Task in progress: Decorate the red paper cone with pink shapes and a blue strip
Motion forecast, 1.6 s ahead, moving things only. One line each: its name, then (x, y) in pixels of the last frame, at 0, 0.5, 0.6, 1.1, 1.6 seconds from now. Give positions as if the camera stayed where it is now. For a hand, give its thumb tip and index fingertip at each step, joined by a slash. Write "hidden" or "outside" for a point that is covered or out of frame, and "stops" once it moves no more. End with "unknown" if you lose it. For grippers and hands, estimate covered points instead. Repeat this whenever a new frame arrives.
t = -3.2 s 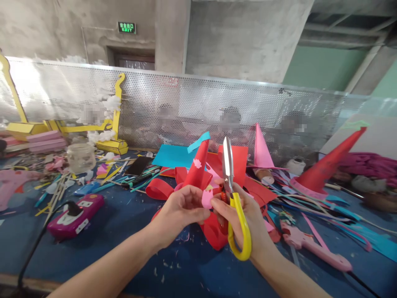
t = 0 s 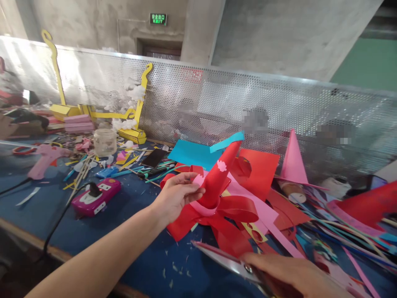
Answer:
yellow-handled scissors: hidden hidden hidden (302, 253) (290, 243)
left hand: (201, 186)/(196, 179) (206, 185)/(198, 186) (206, 185)/(196, 185) (208, 187)/(201, 186) (228, 195)/(229, 196)

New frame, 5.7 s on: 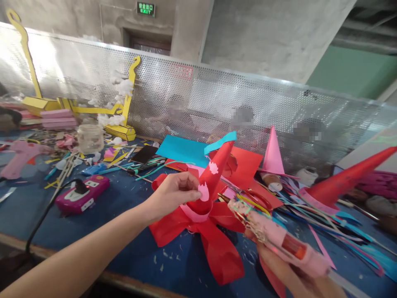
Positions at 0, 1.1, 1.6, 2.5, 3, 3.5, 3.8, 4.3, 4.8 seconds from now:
small pink paper flower shape: (203, 192) (203, 200) (204, 207) (203, 203) (196, 193) (193, 189) (188, 182) (189, 186) (199, 192)
pink hot glue gun: hidden (262, 233) (264, 229) (299, 243) (313, 250) (296, 251) stops
left hand: (202, 194)/(199, 193) (192, 202)/(200, 206) (192, 208)/(201, 212) (196, 200)/(200, 204) (196, 194)/(191, 192) (191, 191)/(186, 187) (186, 185)/(182, 182) (188, 188)/(183, 184) (197, 194)/(193, 190)

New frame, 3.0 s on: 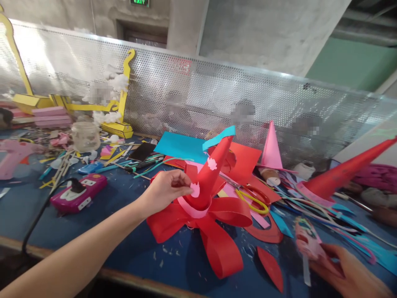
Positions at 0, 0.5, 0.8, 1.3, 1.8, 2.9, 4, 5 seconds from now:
small pink paper flower shape: (195, 190) (192, 186) (187, 179) (189, 183) (198, 188) (203, 186) stops
pink hot glue gun: (310, 242) (294, 245) stops
left hand: (194, 190)/(189, 188) (189, 188)/(185, 184) (185, 182)/(181, 178) (186, 185)/(182, 180) (196, 191)/(192, 187) (199, 188)/(194, 186) (201, 186)/(200, 178) (201, 186)/(200, 179)
right hand: (317, 252)/(316, 251) (290, 226)/(292, 220) (199, 196)/(205, 176) (202, 188)/(205, 175) (207, 185)/(204, 179) (199, 188)/(204, 183) stops

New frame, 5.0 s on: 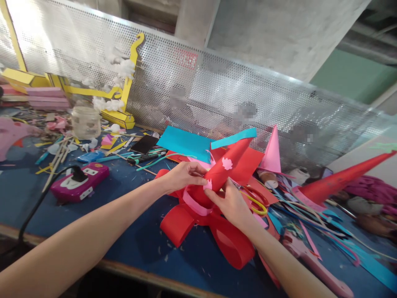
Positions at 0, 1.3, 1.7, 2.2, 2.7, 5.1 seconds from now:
red paper cone with ribbon loops: (217, 176) (219, 177) (218, 176) (218, 176) (213, 180) (208, 157)
left hand: (208, 184)/(207, 177) (208, 192)/(213, 177) (208, 187)/(213, 175) (210, 184)/(215, 177) (185, 183)/(188, 177) (209, 183)/(210, 157)
right hand: (207, 188)/(210, 181) (209, 185)/(213, 178) (207, 188)/(212, 178) (207, 188)/(212, 178) (231, 186)/(231, 176) (216, 165)/(216, 160)

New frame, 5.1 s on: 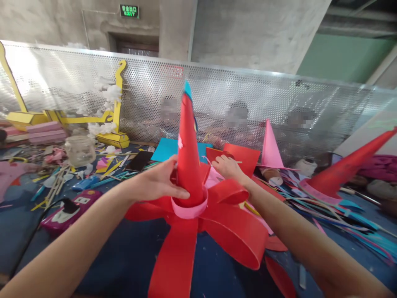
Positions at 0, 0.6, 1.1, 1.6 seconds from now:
red paper cone with ribbon loops: (189, 170) (196, 184) (194, 185) (191, 184)
pale yellow paper strip with cutouts: hidden (239, 202) (238, 203) (242, 183)
left hand: (192, 197)/(194, 168) (197, 209)/(197, 179) (190, 212)/(196, 174) (188, 210)/(192, 179)
right hand: (212, 171)/(211, 165) (237, 181)/(237, 182) (241, 195)/(234, 199) (252, 178)/(249, 181)

